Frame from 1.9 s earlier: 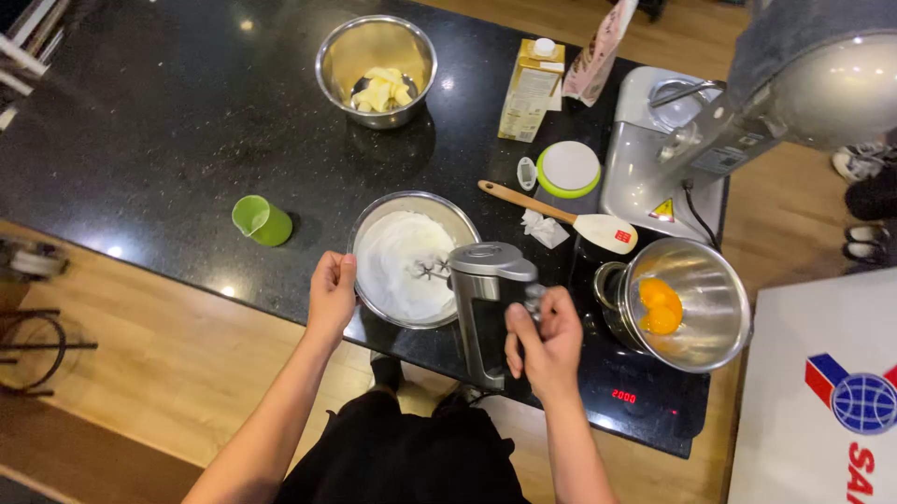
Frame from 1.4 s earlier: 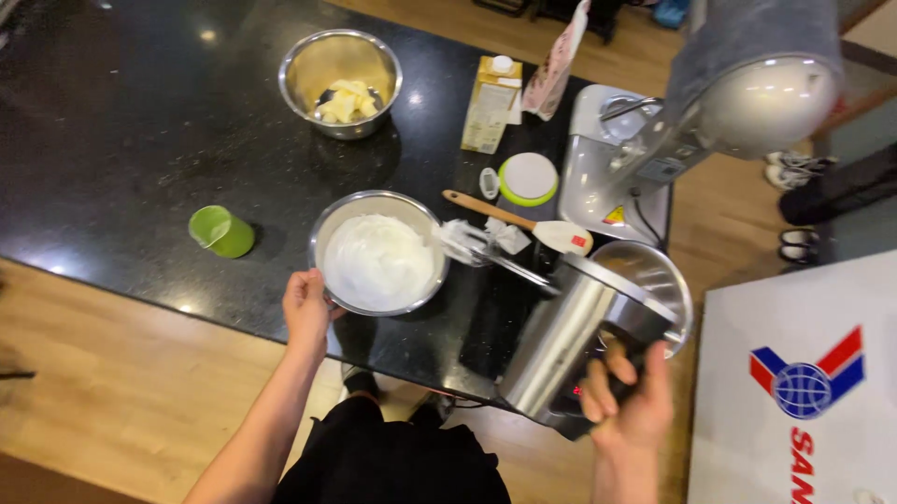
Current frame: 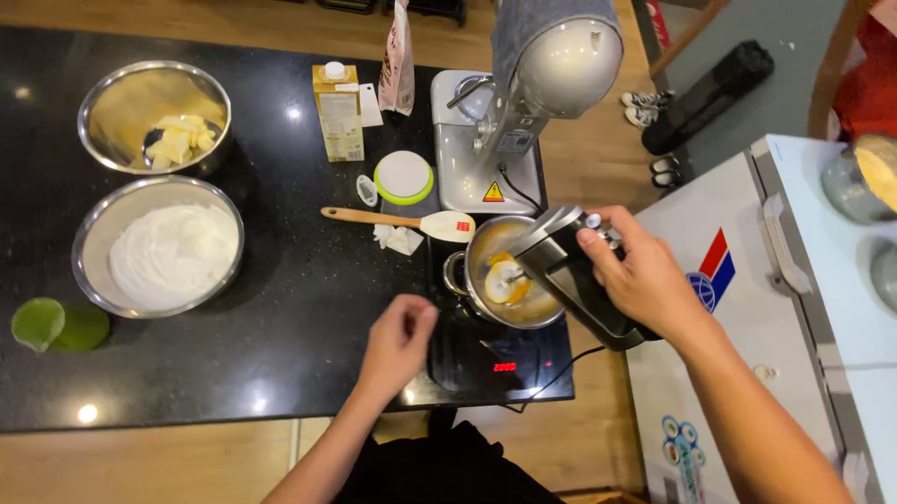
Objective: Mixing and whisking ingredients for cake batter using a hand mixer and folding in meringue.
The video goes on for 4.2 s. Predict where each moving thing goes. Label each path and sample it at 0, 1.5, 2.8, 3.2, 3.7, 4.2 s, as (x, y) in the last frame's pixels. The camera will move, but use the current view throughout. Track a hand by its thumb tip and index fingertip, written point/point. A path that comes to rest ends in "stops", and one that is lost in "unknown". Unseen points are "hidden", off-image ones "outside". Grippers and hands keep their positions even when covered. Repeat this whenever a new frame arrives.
left hand: (434, 313)/(431, 311) (464, 286)/(461, 299) (465, 285)/(464, 299) (466, 283)/(465, 298) (470, 272)/(468, 295) (477, 265)/(475, 286)
right hand: (585, 240)/(583, 224) (584, 249)/(574, 230) (577, 253)/(569, 231) (580, 249)/(578, 220) (587, 252)/(583, 233) (608, 231)/(604, 222)

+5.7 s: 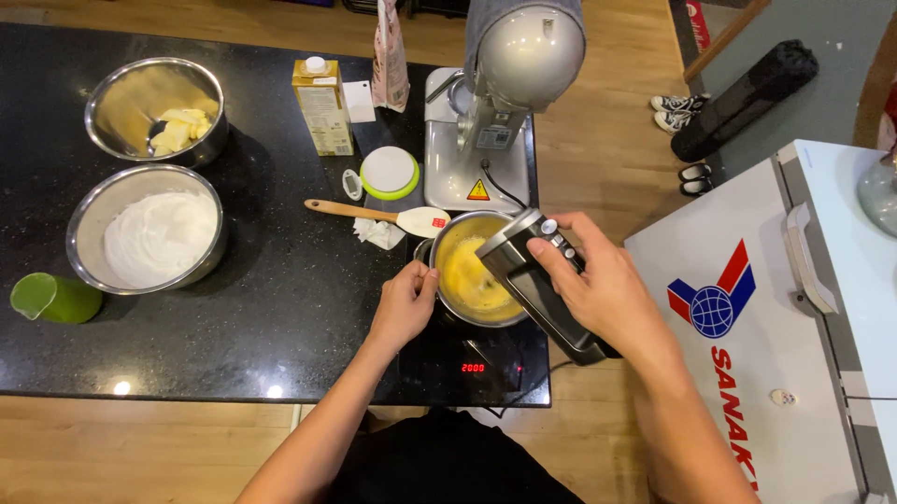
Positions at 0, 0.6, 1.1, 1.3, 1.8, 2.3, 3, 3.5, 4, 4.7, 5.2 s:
black and silver hand mixer: (540, 280) (539, 278) (530, 280) (537, 279) (550, 274) (546, 287) (544, 285) (547, 287) (533, 285) (534, 292) (523, 273)
left hand: (433, 275)/(431, 292) (432, 273)/(434, 288) (433, 267)/(434, 285) (439, 263)/(439, 280) (444, 256)/(446, 277) (435, 310)/(428, 325) (519, 397)/(516, 386) (445, 295)/(443, 313) stops
right hand: (535, 249)/(541, 230) (534, 247)/(538, 229) (531, 246)/(536, 228) (537, 248)/(541, 227) (552, 237)/(556, 218) (545, 254)/(548, 235) (549, 257)/(555, 242) (544, 263)/(552, 241) (530, 260)/(534, 237) (525, 263)/(531, 241) (533, 240)/(531, 224)

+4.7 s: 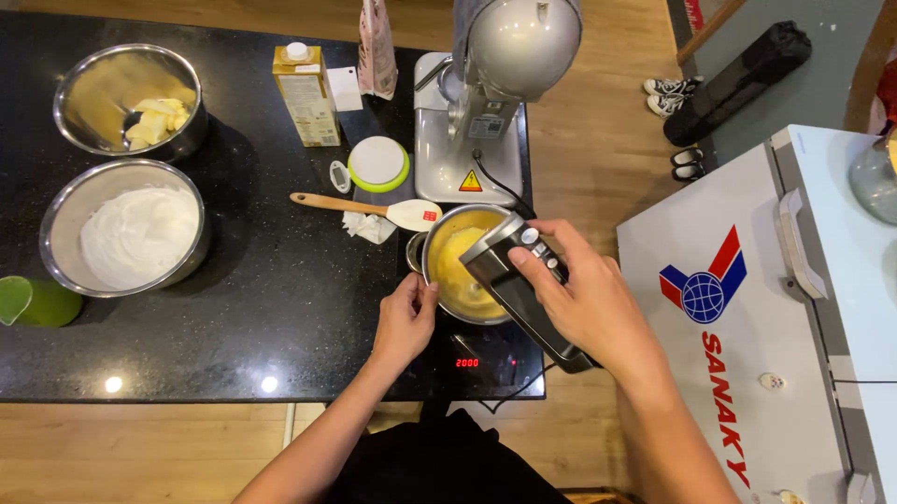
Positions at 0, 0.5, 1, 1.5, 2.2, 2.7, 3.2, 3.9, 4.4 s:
black and silver hand mixer: (524, 287) (512, 269) (531, 287) (535, 277) (530, 272) stops
left hand: (434, 285)/(429, 304) (433, 288)/(429, 305) (431, 301)/(430, 319) (504, 391)/(518, 367) (425, 274)/(426, 284) (426, 267)/(429, 280) stops
right hand: (515, 258)/(520, 234) (522, 234)/(520, 218) (555, 240)/(537, 231) (572, 228)/(544, 227) (520, 273)/(531, 214) (515, 265)/(523, 205) stops

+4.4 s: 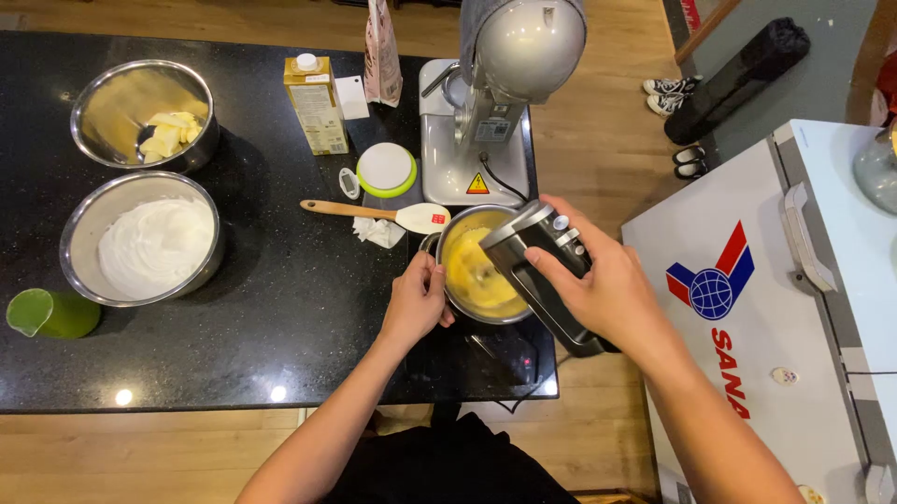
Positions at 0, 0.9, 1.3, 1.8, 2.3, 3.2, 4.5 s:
right hand: (531, 260)/(540, 209) (525, 256)/(533, 191) (529, 270)/(531, 208) (526, 270)/(532, 211) (525, 267)/(532, 201) (533, 275)/(534, 211) (525, 273)/(526, 214)

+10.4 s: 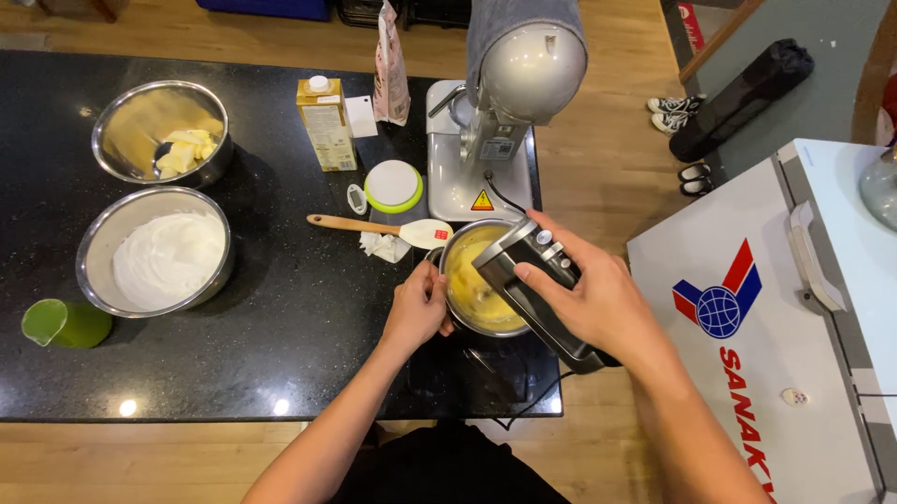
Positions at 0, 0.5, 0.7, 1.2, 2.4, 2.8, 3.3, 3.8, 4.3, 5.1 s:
right hand: (523, 279)/(528, 228) (522, 279)/(524, 220) (522, 272)/(528, 214) (520, 265)/(530, 209) (525, 277)/(529, 219) (519, 265)/(529, 209) stops

